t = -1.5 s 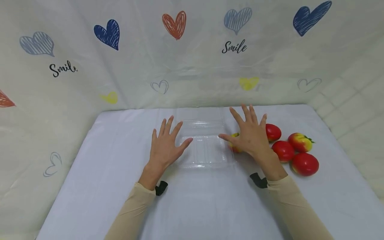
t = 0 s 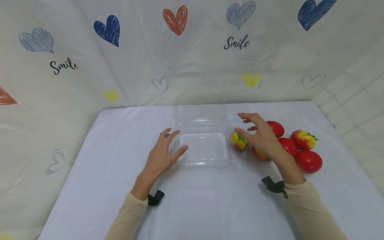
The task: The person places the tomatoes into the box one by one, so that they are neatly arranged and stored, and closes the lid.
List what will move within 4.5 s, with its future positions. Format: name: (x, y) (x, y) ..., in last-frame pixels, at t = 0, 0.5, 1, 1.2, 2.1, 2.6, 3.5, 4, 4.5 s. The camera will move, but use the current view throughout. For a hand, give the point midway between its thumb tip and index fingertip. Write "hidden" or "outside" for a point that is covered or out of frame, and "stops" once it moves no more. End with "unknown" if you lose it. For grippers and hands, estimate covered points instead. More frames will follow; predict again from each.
red and yellow tomato: (239, 141) (239, 141) (239, 141) (239, 141) (240, 140) (242, 136) (242, 128) (236, 125) (236, 126)
left hand: (188, 139) (188, 144) (188, 147) stops
right hand: (242, 123) (246, 126) (246, 131) (246, 133) (244, 139) (247, 137) (248, 129) (243, 126) (239, 126)

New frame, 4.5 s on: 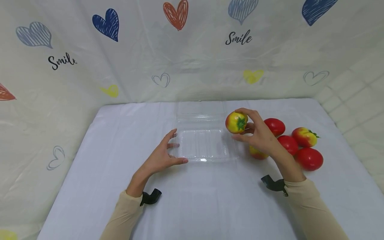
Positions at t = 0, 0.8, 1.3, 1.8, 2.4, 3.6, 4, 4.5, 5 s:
red and yellow tomato: (236, 123) (231, 120) (228, 121) (222, 123) (213, 125) (200, 129) (198, 131) (195, 131) (190, 132)
right hand: (240, 123) (234, 119) (229, 121) (225, 121) (215, 125) (205, 130) (203, 130) (201, 132) (195, 133)

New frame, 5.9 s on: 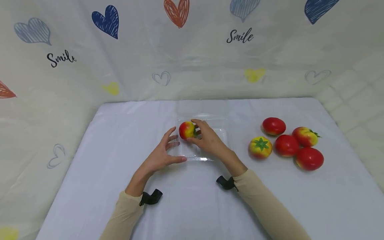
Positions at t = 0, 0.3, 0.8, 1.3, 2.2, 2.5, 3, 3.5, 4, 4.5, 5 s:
right hand: (194, 131) (193, 132) (193, 131) (192, 131) (196, 128) (199, 127) (206, 126) (212, 125) (219, 124) (227, 125) (233, 125)

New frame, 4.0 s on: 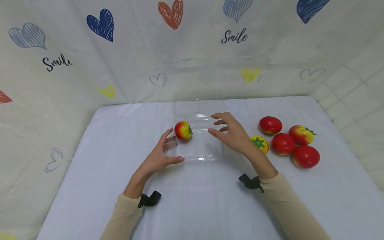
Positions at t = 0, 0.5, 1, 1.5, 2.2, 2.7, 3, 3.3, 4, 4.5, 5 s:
right hand: (215, 124) (223, 125) (230, 125) (239, 125) (249, 130) (258, 133) (261, 134) (260, 139) (254, 149) (254, 149) (254, 142)

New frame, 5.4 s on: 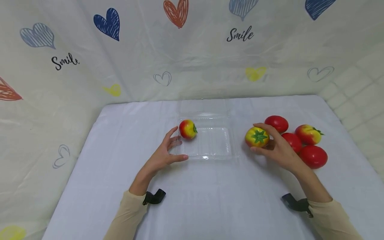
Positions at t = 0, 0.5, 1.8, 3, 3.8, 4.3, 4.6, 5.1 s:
red and yellow tomato: (257, 137) (258, 139) (250, 131) (235, 125) (220, 130) (214, 135) (212, 137) (206, 139)
right hand: (259, 137) (258, 137) (250, 129) (241, 124) (227, 130) (221, 135) (218, 138) (211, 140)

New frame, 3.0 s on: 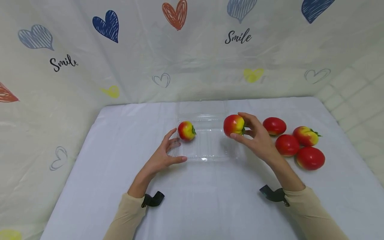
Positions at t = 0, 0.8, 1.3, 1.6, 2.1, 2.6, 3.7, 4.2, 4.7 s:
red and yellow tomato: (234, 126) (219, 131) (213, 136) (211, 138) (205, 141) (200, 142) (192, 145) (190, 146) (189, 147)
right hand: (240, 125) (225, 131) (219, 136) (216, 139) (210, 142) (205, 143) (198, 145) stops

